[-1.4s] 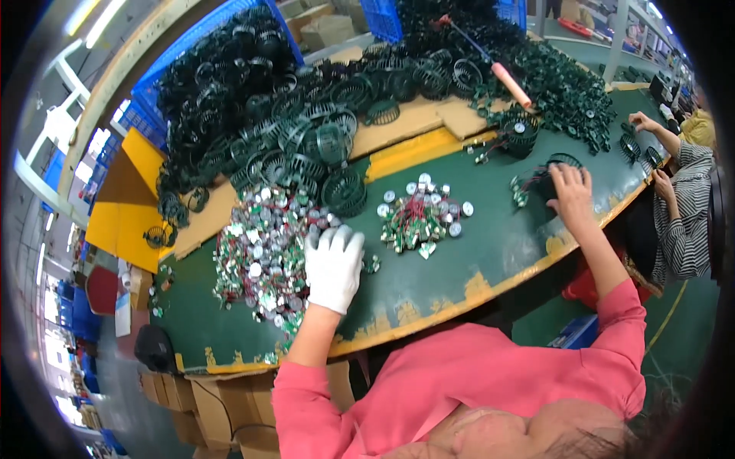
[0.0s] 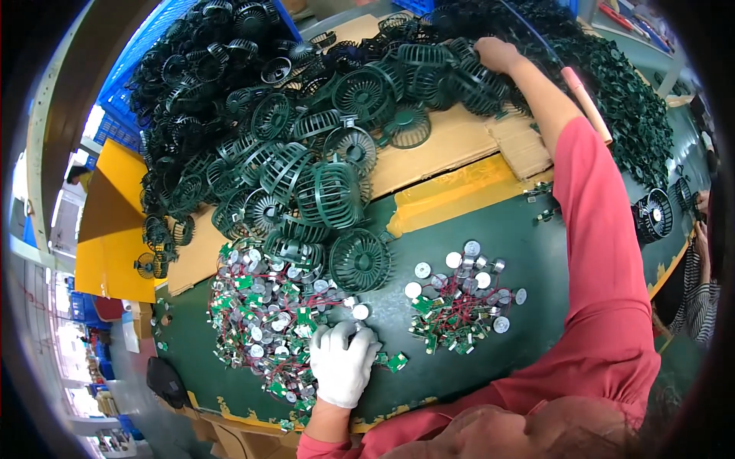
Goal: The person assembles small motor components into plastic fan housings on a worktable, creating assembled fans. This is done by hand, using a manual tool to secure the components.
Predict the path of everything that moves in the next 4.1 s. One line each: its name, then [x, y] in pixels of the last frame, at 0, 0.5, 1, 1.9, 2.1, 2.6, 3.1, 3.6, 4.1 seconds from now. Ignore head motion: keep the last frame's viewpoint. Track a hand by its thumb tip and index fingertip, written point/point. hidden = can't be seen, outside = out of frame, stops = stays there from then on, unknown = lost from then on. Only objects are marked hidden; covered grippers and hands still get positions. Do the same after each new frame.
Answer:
bunch of green fan housings: [469, 78] [396, 150] [442, 161] stops
green fan housing: [557, 101] [557, 101] [557, 101] [557, 101] [557, 101] [579, 69] [482, 85] stops
dark fan housing: hidden hidden hidden hidden hidden hidden hidden [489, 46] [536, 26]
right hand: [483, 57]/[480, 59] [427, 145]/[435, 133] [498, 84]/[486, 53] [470, 0]/outside [499, 49]/[501, 34] [570, 48]/[564, 61] [476, 16]/[474, 12] [492, 59]/[489, 47] [548, 19]/[534, 21]

